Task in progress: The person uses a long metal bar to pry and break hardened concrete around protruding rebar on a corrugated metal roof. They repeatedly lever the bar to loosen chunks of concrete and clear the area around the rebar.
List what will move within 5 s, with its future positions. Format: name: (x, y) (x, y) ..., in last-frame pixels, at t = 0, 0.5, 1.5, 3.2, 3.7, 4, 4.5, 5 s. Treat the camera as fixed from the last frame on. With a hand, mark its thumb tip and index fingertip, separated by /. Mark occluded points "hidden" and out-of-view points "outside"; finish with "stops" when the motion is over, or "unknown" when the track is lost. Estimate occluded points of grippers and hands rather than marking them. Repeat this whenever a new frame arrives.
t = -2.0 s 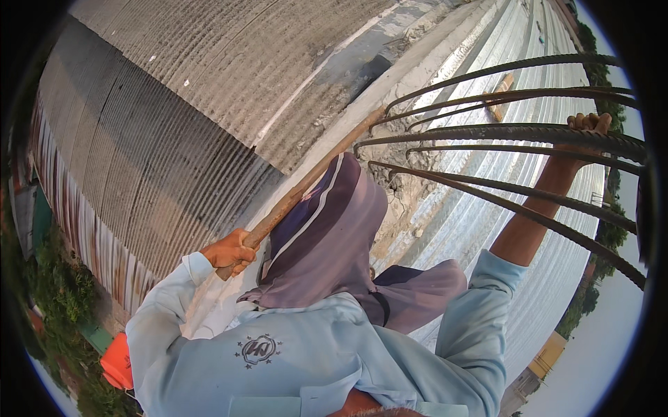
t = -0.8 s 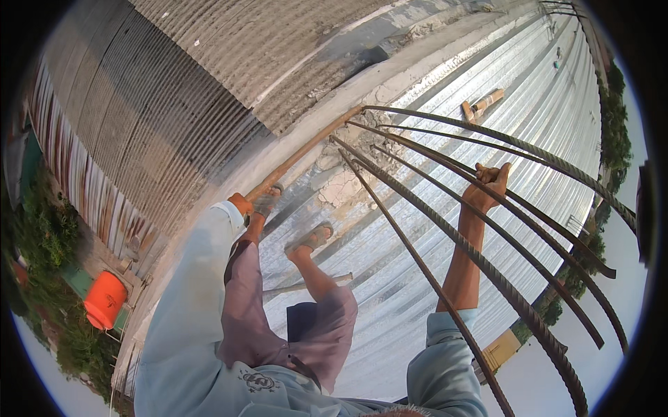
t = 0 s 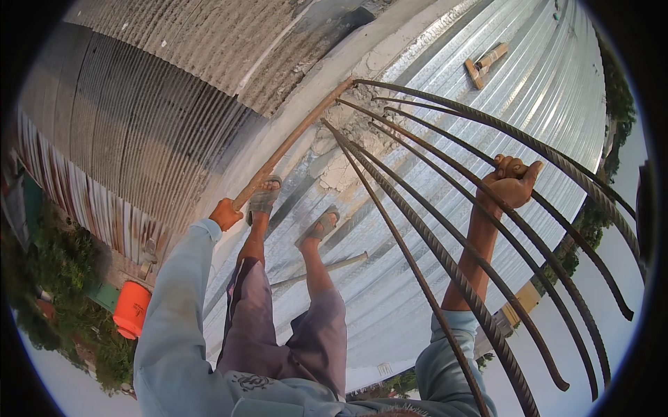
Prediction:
long rusty metal pry bar: (288, 143) (289, 143) (286, 140) (277, 153) (278, 144) (266, 141) (265, 162) (267, 164)
left hand: (239, 216)/(233, 215) (239, 214)/(233, 213) (240, 215)/(231, 218) (240, 213)/(233, 216) (240, 208)/(236, 208) (228, 217)/(226, 217) (226, 237)/(224, 235) (223, 234)/(222, 232)
right hand: (541, 168)/(515, 178) (541, 167)/(516, 179) (592, 189)/(583, 132) unknown

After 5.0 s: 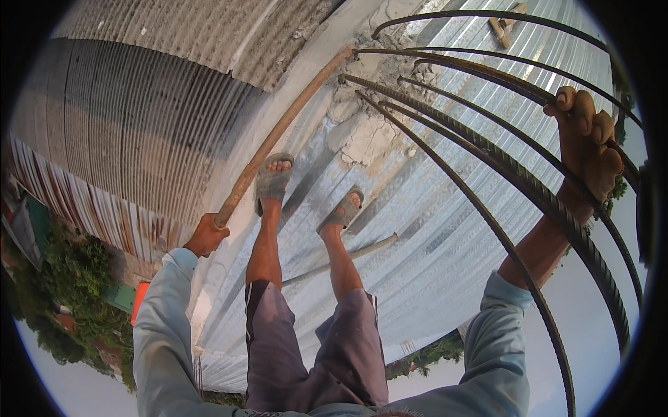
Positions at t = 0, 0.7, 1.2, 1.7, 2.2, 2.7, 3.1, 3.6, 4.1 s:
long rusty metal pry bar: (273, 137) (276, 144) (275, 155) (273, 154) (265, 165) (259, 171) (272, 181) (263, 161) (268, 162)
left hand: (227, 231)/(225, 228) (228, 245)/(221, 248) (238, 258)/(229, 258) (240, 247)/(226, 250) (239, 256)/(229, 254) (242, 271)/(238, 268) (241, 282)/(238, 281) (225, 251)/(222, 248) (226, 254)/(222, 254)
right hand: (620, 177)/(594, 144) (613, 160)/(588, 134) (604, 78)/(584, 99) unknown

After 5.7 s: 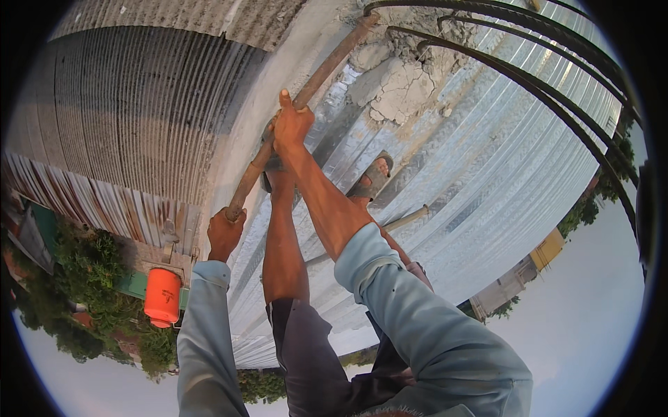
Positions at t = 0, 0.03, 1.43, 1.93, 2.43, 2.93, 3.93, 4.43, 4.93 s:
long rusty metal pry bar: (282, 123) (282, 123) (287, 154) (311, 127) (315, 128) (317, 150) (292, 142) (286, 152) (250, 103)
left hand: (244, 212)/(235, 217) (245, 212)/(235, 218) (261, 262)/(253, 273) (276, 249)/(266, 248) (274, 244)/(269, 245) (296, 269)/(286, 271) (253, 248)/(244, 241) (239, 267)/(234, 262) (205, 231)/(202, 225)
right hand: (283, 89)/(286, 106) (283, 90)/(285, 106) (311, 132)/(324, 94) (586, 40)/(594, 59) (586, 41)/(575, 44) unknown

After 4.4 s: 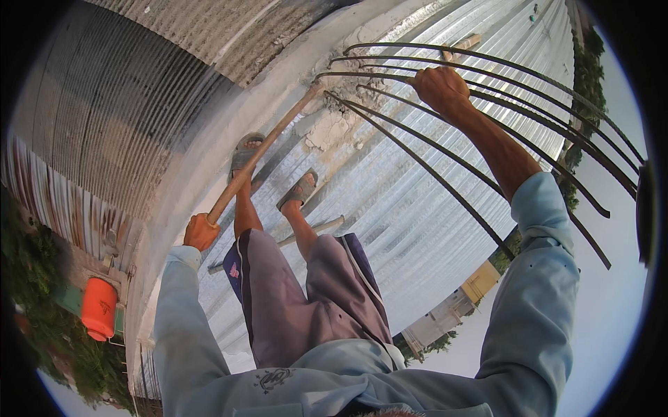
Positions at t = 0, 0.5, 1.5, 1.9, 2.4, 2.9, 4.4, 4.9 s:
long rusty metal pry bar: (257, 155) (243, 123) (265, 81) (275, 69) (281, 64) (272, 73) (276, 86) (278, 89)
left hand: (213, 224)/(209, 223) (199, 193)/(195, 192) (201, 125)/(196, 117) (211, 104)/(205, 94) (218, 104)/(216, 86) (207, 115)/(207, 105) (224, 136)/(216, 125) (228, 137)/(220, 130)

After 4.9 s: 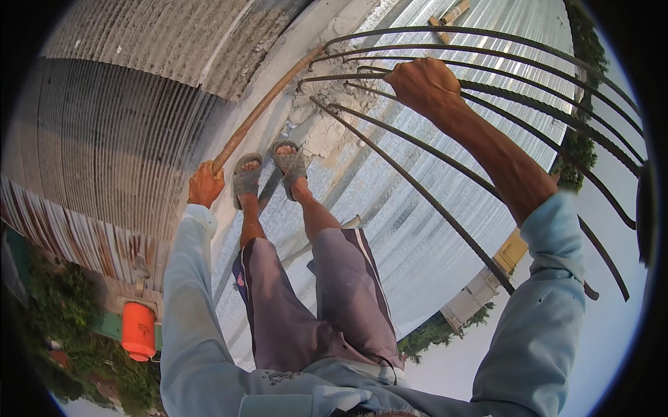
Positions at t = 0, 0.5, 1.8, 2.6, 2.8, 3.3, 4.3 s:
long rusty metal pry bar: (259, 109) (259, 109) (250, 105) (252, 102) (249, 102) (247, 99) (250, 104)
left hand: (220, 170)/(211, 164) (220, 169)/(212, 164) (208, 161)/(201, 156) (206, 160)/(201, 154) (204, 158)/(198, 151) (201, 152)/(193, 145) (208, 162)/(199, 155)

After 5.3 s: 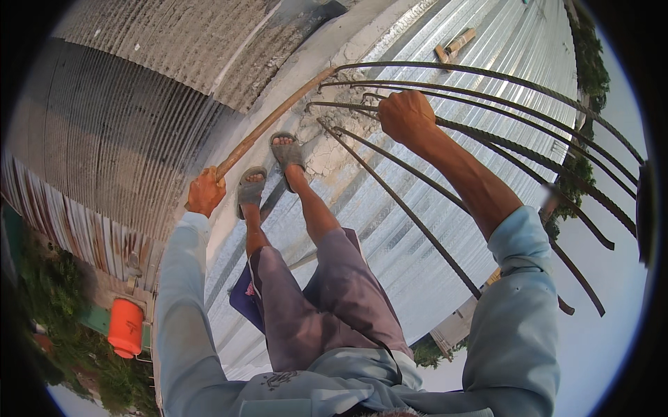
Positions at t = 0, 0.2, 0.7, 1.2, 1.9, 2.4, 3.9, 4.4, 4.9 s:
long rusty metal pry bar: (268, 122) (259, 124) (258, 126) (263, 139) (268, 135) (280, 127) (286, 145) (268, 133) (255, 142)
left hand: (220, 178)/(214, 171) (215, 178)/(208, 169) (218, 177)/(211, 168) (234, 195)/(219, 195) (235, 204)/(228, 207) (237, 202)/(232, 203) (268, 213)/(259, 222) (236, 198)/(231, 202) (237, 220)/(234, 223)
right hand: (391, 116)/(394, 120) (355, 112)/(356, 107) (250, 152)/(243, 145) (254, 155)/(253, 149) (284, 74)/(278, 66) (470, 85)/(484, 79) (483, 57)/(485, 57) (481, 60)/(482, 62) (436, 66)/(442, 65)

